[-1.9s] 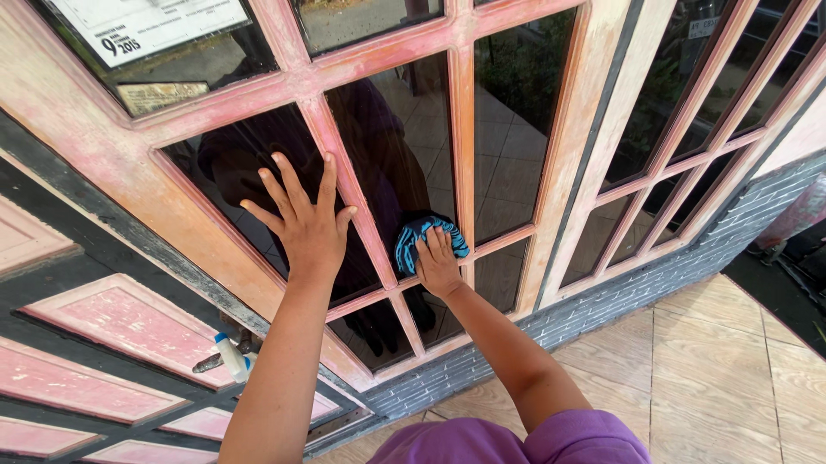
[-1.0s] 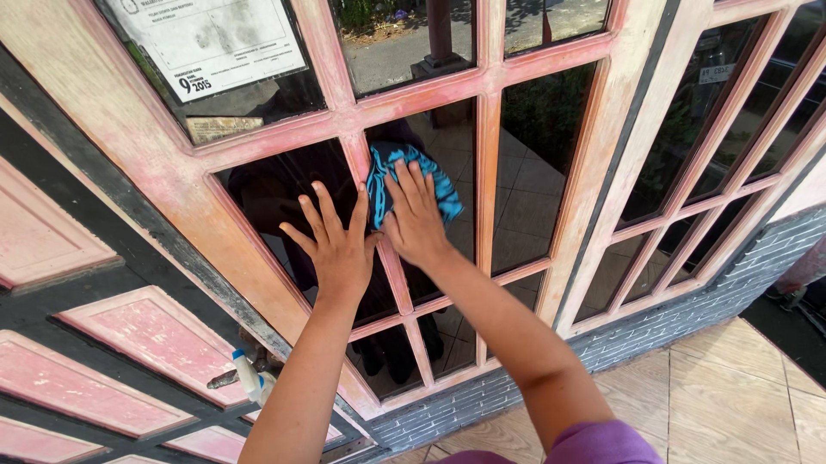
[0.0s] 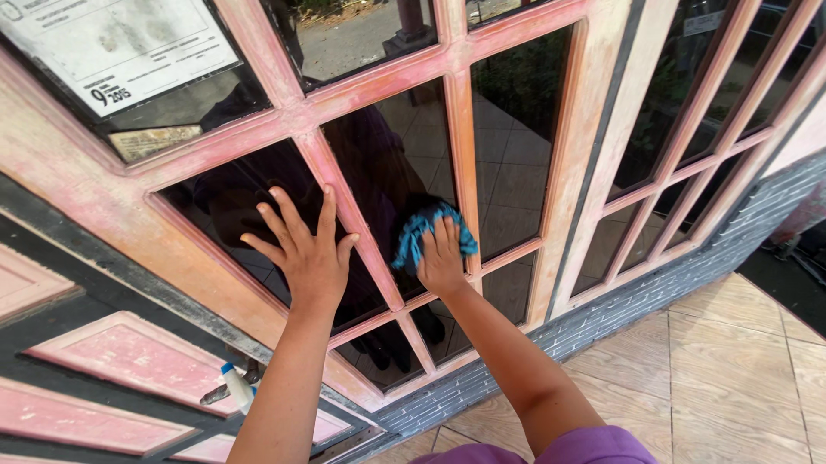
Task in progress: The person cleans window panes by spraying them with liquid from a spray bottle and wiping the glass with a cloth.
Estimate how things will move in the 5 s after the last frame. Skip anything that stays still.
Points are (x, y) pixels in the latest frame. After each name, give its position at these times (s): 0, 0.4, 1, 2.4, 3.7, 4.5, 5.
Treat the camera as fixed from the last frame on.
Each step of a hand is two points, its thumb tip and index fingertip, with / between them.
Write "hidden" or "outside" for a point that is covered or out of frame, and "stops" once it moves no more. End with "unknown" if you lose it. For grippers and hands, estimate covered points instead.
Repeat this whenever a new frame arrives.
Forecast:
blue and black patterned cloth: (434, 235) (433, 255) (388, 163) (407, 136) (415, 219) (396, 185) (406, 143)
right hand: (424, 254)/(425, 229) (417, 267)/(415, 246) (377, 189)/(354, 152) (395, 149)/(403, 102) (402, 243)/(394, 214) (384, 207)/(367, 175) (400, 165)/(385, 121)

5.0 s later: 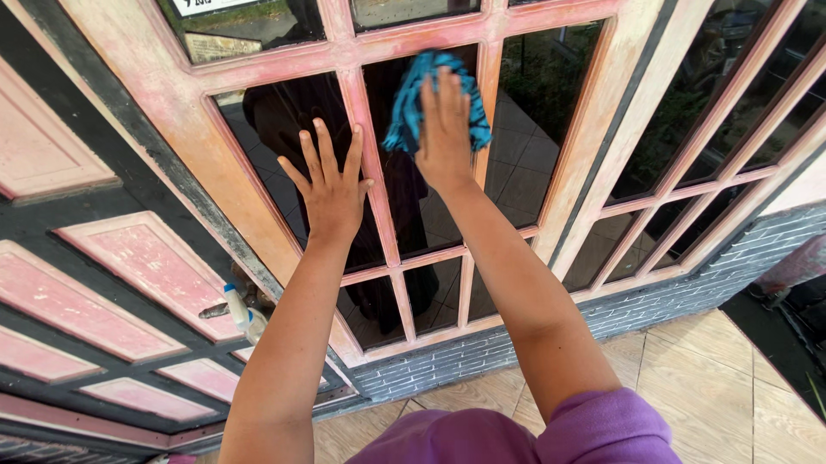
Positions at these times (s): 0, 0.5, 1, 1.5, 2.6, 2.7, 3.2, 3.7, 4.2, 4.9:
blue and black patterned cloth: (439, 106) (443, 108) (443, 223) (433, 239) (456, 101) (457, 101) (449, 166) (440, 125) (420, 118) (420, 180)
right hand: (429, 127)/(424, 80) (436, 120)/(455, 78) (435, 235)/(440, 213) (419, 252)/(415, 230) (450, 119)/(436, 77) (453, 120)/(447, 73) (445, 180)/(443, 147) (445, 137)/(459, 88) (423, 125)/(439, 67) (405, 201)/(399, 164)

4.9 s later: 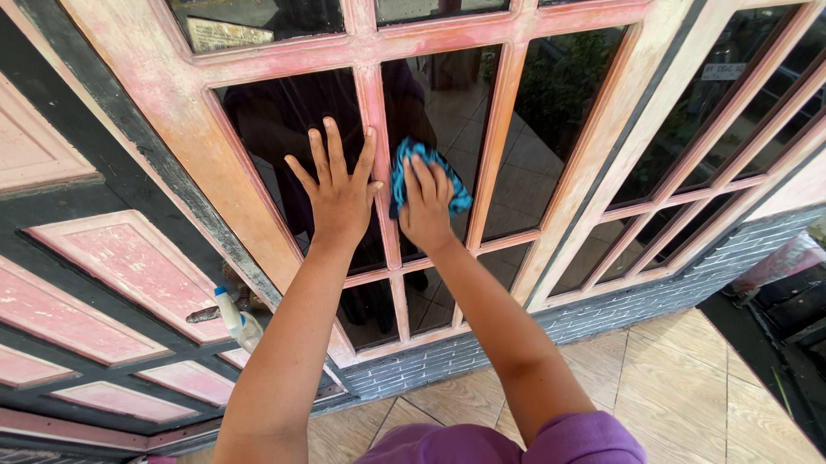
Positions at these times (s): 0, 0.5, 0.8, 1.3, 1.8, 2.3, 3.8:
blue and black patterned cloth: (430, 178) (446, 231) (441, 194) (458, 130) (458, 262) (525, 274) (577, 75)
left hand: (381, 183)/(374, 132) (380, 184)/(372, 133) (383, 183)/(376, 132) (383, 184)/(373, 126) (406, 206)/(397, 159) (450, 278)/(448, 240) (489, 146)/(484, 95)
right hand: (413, 199)/(408, 161) (432, 244)/(421, 223) (427, 206)/(432, 172) (445, 151)/(456, 99) (459, 279)/(453, 246) (539, 280)/(557, 244) (556, 92)/(560, 41)

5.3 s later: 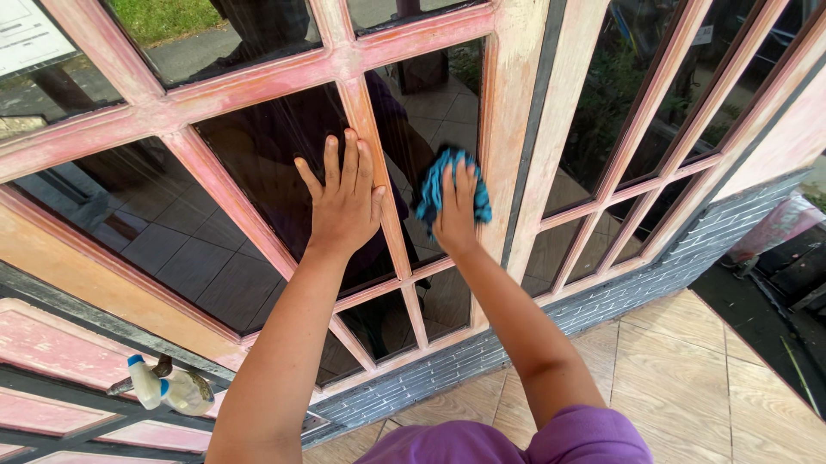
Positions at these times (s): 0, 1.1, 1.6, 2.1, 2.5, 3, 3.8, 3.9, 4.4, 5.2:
blue and black patterned cloth: (453, 188) (431, 214) (446, 251) (456, 242) (449, 202) (441, 119) (424, 181) (426, 202) (438, 246) (456, 123)
right hand: (452, 205)/(450, 168) (410, 228)/(420, 199) (442, 263)/(438, 236) (456, 255)/(457, 228) (448, 206)/(464, 170) (444, 115)/(463, 59) (402, 194)/(400, 162) (403, 218)/(410, 189) (436, 262)/(420, 234) (454, 141)/(461, 83)

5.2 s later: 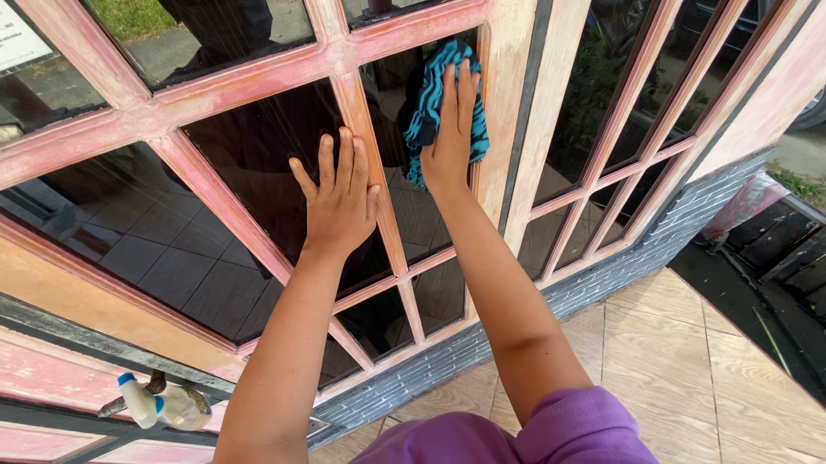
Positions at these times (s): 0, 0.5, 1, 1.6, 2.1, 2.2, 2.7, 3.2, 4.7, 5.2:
blue and black patterned cloth: (445, 110) (451, 228) (429, 241) (437, 121) (450, 111) (446, 130) (460, 233) (473, 277) (367, 396) outside
left hand: (374, 186)/(357, 141) (373, 187)/(355, 142) (374, 188)/(356, 142) (375, 189)/(357, 142) (373, 187)/(356, 141) (373, 188)/(355, 143) (375, 187)/(355, 139) (444, 278)/(429, 247) (299, 446)/(290, 429) outside
right hand: (443, 127)/(449, 69) (448, 246)/(453, 212) (428, 259)/(416, 229) (428, 149)/(414, 90) (455, 123)/(449, 66) (448, 147)/(446, 96) (457, 249)/(448, 224) (481, 273)/(466, 245) (385, 361)/(378, 355) outside

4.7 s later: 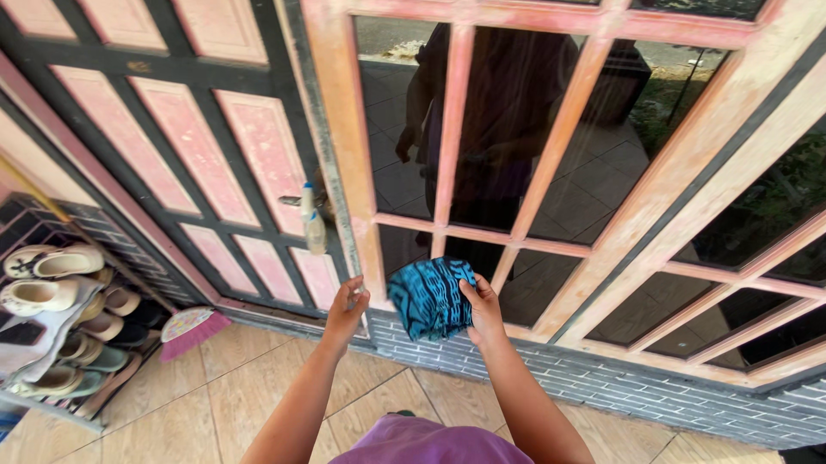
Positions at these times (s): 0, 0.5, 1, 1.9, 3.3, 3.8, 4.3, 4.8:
blue and black patterned cloth: (432, 298) (314, 351) (310, 333) (268, 265) (248, 251) (303, 279) (376, 347) (467, 433)
clear spray bottle with blue nozzle: (312, 222) (312, 222) (312, 222) (312, 222) (307, 219) (311, 285) (388, 385) outside
left hand: (370, 294)/(369, 282) (305, 333)/(327, 332) (296, 317)/(310, 315) (254, 246)/(267, 249) (236, 235)/(251, 239) (295, 260)/(315, 265) (374, 327)/(391, 334) (469, 413)/(480, 418)
right hand: (461, 283)/(458, 276) (327, 347)/(320, 330) (324, 312)/(320, 298) (317, 243)/(337, 221) (313, 209)/(330, 197) (310, 281)/(325, 264) (377, 362)/(397, 350) (484, 453)/(505, 440)

